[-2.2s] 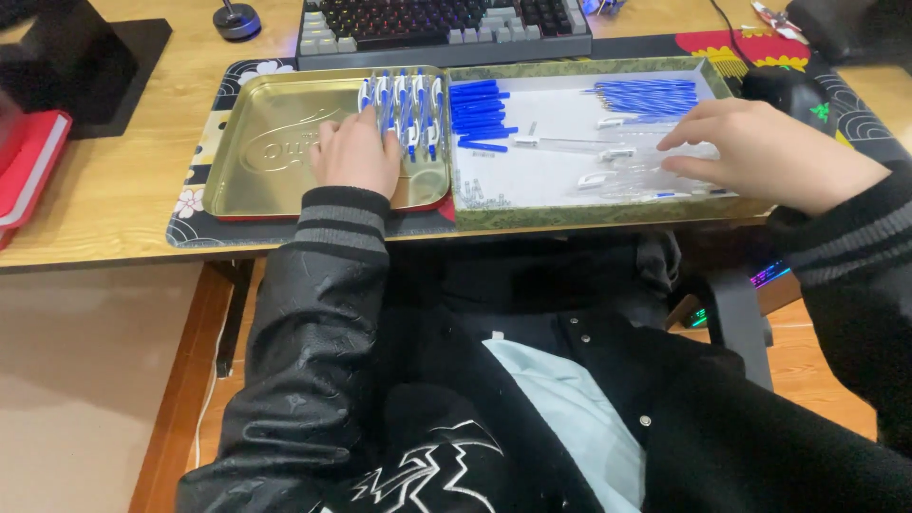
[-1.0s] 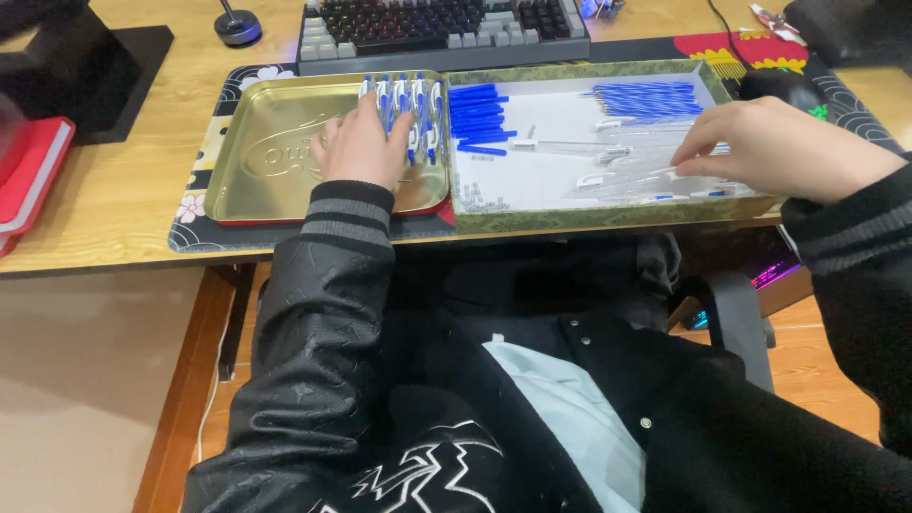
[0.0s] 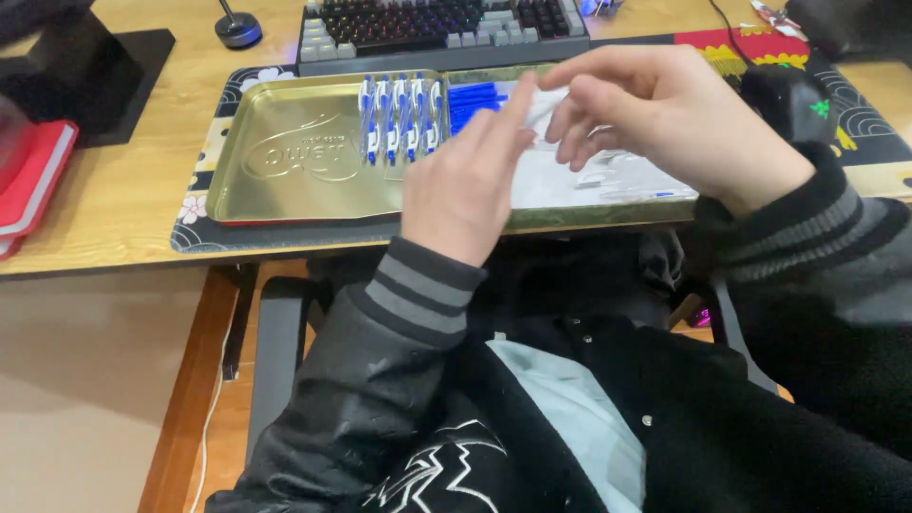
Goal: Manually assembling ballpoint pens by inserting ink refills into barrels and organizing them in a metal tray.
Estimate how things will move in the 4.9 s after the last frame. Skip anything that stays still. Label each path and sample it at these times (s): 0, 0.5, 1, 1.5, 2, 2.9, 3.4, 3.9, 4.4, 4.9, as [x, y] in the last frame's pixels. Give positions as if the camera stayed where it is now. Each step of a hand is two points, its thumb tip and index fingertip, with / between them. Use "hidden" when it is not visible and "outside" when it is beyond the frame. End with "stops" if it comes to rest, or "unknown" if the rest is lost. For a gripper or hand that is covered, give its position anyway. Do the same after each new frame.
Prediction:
clear pen barrel with white clip: [536, 114] [456, 151] [457, 152] [460, 160] [466, 161] [462, 188] [442, 175] [409, 174] [423, 174] [459, 190]
thin blue ink refill: hidden hidden hidden hidden hidden hidden hidden hidden [623, 78] [561, 141]
left hand: [525, 142]/[526, 80] [466, 163]/[460, 118] [465, 164]/[466, 122] [469, 169]/[472, 129] [462, 171]/[483, 127] [495, 179]/[492, 170] [466, 160]/[475, 143] [431, 142]/[437, 139] [449, 149]/[462, 142] [490, 175]/[491, 174]
right hand: [570, 98]/[542, 101] [478, 212]/[481, 207] [492, 204]/[491, 200] [501, 194]/[498, 190] [525, 183]/[527, 180] [504, 174]/[502, 168] [607, 101]/[613, 98] [642, 111]/[652, 111] [613, 89]/[612, 85] [558, 143]/[560, 151]

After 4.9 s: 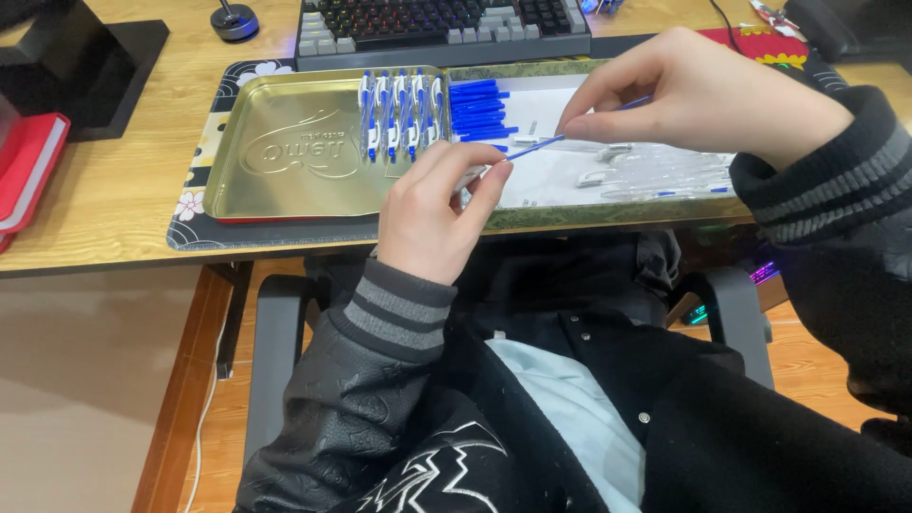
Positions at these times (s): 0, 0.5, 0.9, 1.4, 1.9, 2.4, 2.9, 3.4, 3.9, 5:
clear pen barrel with white clip: [469, 181] [487, 183] [464, 171] [455, 162] [451, 169] [453, 168] [447, 172] [454, 173] [518, 216] [534, 227]
thin blue ink refill: [573, 133] [511, 168] hidden hidden hidden hidden hidden hidden hidden hidden
blue plastic pen plunger: hidden hidden hidden hidden hidden hidden hidden [585, 78] [621, 196] [610, 192]
left hand: [501, 167]/[501, 165] [517, 179]/[510, 165] [493, 163]/[492, 155] [480, 155]/[483, 146] [481, 155]/[482, 154] [479, 156]/[484, 156] [475, 156]/[479, 155] [488, 160]/[488, 155] [557, 199]/[570, 183] [573, 220]/[584, 212]
right hand: [570, 135]/[571, 142] [523, 145]/[507, 147] [510, 109]/[503, 84] [501, 115]/[494, 100] [508, 108]/[521, 115] [500, 113]/[497, 110] [510, 93]/[510, 90] [587, 79]/[555, 58] [599, 202]/[593, 192] [619, 190]/[636, 166]

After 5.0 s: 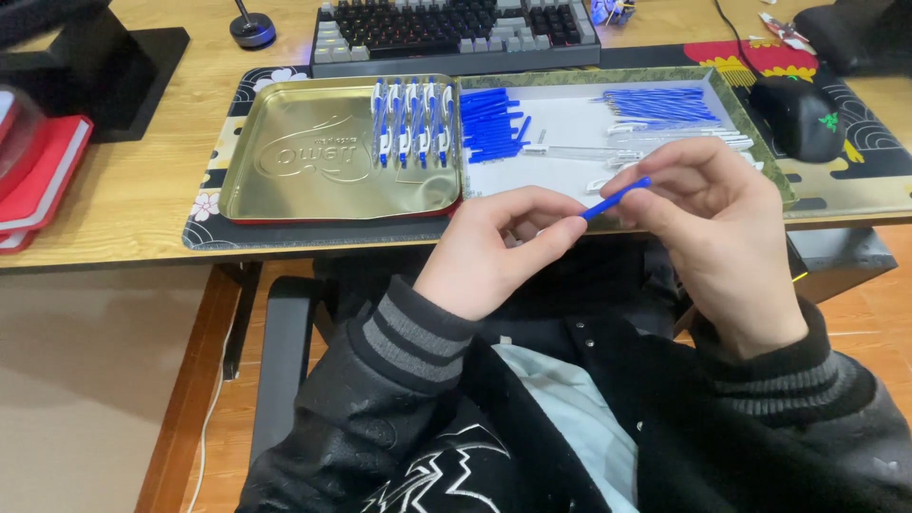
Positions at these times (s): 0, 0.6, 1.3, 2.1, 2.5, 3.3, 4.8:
clear pen barrel with white clip: [539, 232] [531, 223] [544, 222] [572, 205] [561, 213] [499, 180] [334, 128]
blue plastic pen plunger: [614, 200] [578, 207] [585, 208] [607, 200] [604, 213] [538, 168] hidden
left hand: [577, 226]/[588, 219] [572, 216]/[579, 205] [569, 229]/[572, 199] [557, 219]/[565, 199] [564, 225]/[571, 206] [501, 187]/[502, 165] [329, 145]/[334, 144]
right hand: [623, 197]/[639, 174] [590, 217]/[580, 206] [608, 211]/[605, 207] [671, 170]/[601, 187] [647, 187]/[580, 207] [654, 169]/[597, 170] [650, 139]/[635, 141]

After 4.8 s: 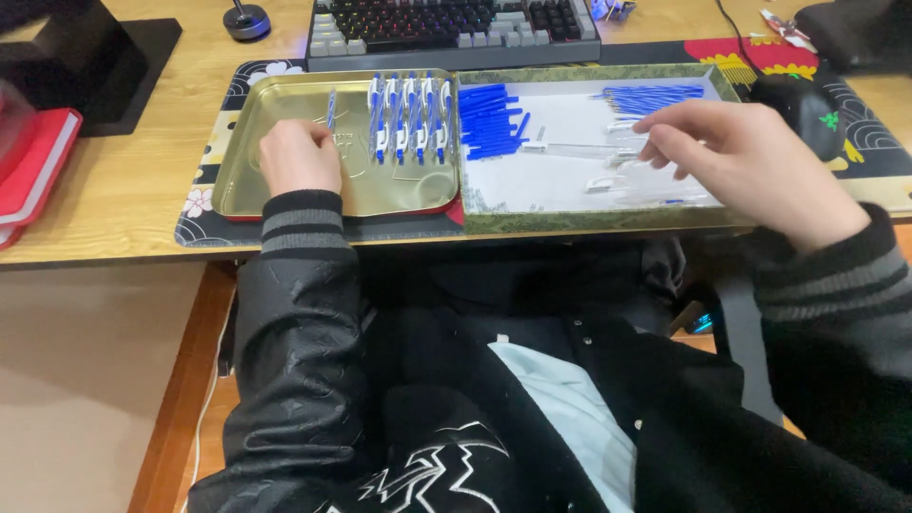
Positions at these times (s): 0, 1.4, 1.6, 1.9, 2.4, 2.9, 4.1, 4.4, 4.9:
clear pen barrel with white clip: [332, 123] [359, 120] stops
clear pen barrel with white clip: hidden [699, 128] [697, 123] [630, 105] [471, 157] [462, 157] [454, 156] [450, 174] [461, 186]
left hand: [326, 140]/[331, 139] [355, 126]/[361, 136] [367, 121]/[371, 133] [370, 119]/[365, 108] [442, 119]/[459, 108] [477, 154]/[491, 160] [464, 152]/[474, 123] [477, 156]/[486, 153] [493, 166]/[496, 158]
right hand: [653, 137]/[638, 138] [690, 135]/[694, 126] [685, 129]/[688, 121] [636, 107]/[631, 108] [474, 146]/[471, 170] [464, 192]/[484, 186] [483, 158]/[478, 162] [494, 125]/[496, 131] [504, 152]/[507, 157]

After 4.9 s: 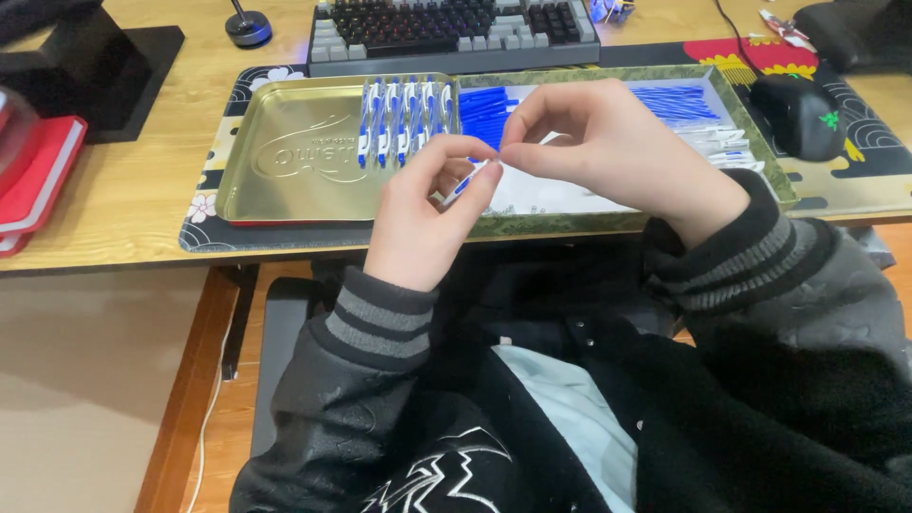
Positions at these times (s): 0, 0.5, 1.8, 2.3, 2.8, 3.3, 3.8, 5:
clear pen barrel with white clip: [460, 188] [458, 191] [463, 200] [459, 199] [450, 197] [460, 198] [451, 200] [474, 212]
thin blue ink refill: hidden hidden [591, 135] [570, 160] [551, 156] [483, 186] hidden hidden
left hand: [491, 168]/[494, 160] [493, 170]/[499, 164] [502, 183]/[498, 187] [501, 184]/[498, 183] [491, 183]/[488, 175] [500, 185]/[498, 174] [492, 187]/[492, 183] [516, 200]/[521, 193]
right hand: [502, 154]/[505, 159] [651, 71]/[664, 74] [649, 127]/[646, 130] [638, 145]/[634, 154] [625, 132]/[615, 132] [524, 131]/[510, 128] [509, 122]/[517, 137] [601, 140]/[564, 101]

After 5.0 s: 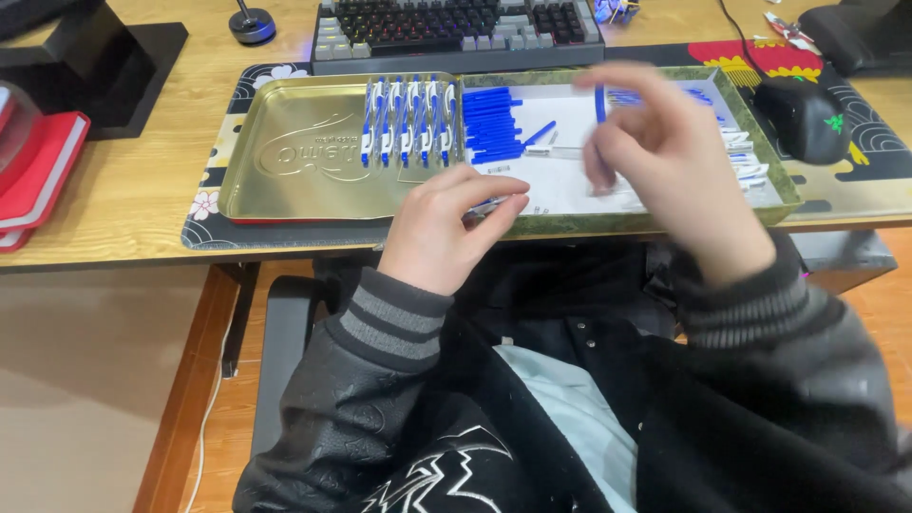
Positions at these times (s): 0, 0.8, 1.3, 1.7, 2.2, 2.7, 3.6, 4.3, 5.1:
clear pen barrel with white clip: [477, 212] [511, 224] [512, 223] [512, 221] [513, 226] [517, 221] [452, 175] [283, 102] [293, 137]
blue plastic pen plunger: [600, 114] [607, 200] [600, 202] [597, 205] [581, 207] [566, 207] hidden [281, 70] [292, 121]
left hand: [519, 200]/[524, 193] [560, 218]/[568, 206] [560, 217]/[566, 205] [557, 218]/[564, 206] [558, 217]/[561, 215] [559, 216]/[565, 210] [480, 159]/[500, 144] [291, 118]/[278, 78] [300, 147]/[290, 148]
right hand: [604, 141]/[568, 102] [618, 190]/[582, 194] [605, 199]/[578, 199] [602, 199]/[575, 206] [606, 203]/[585, 180] [587, 216]/[564, 204] [611, 207]/[581, 176] [592, 222]/[561, 222] [584, 227]/[553, 230]

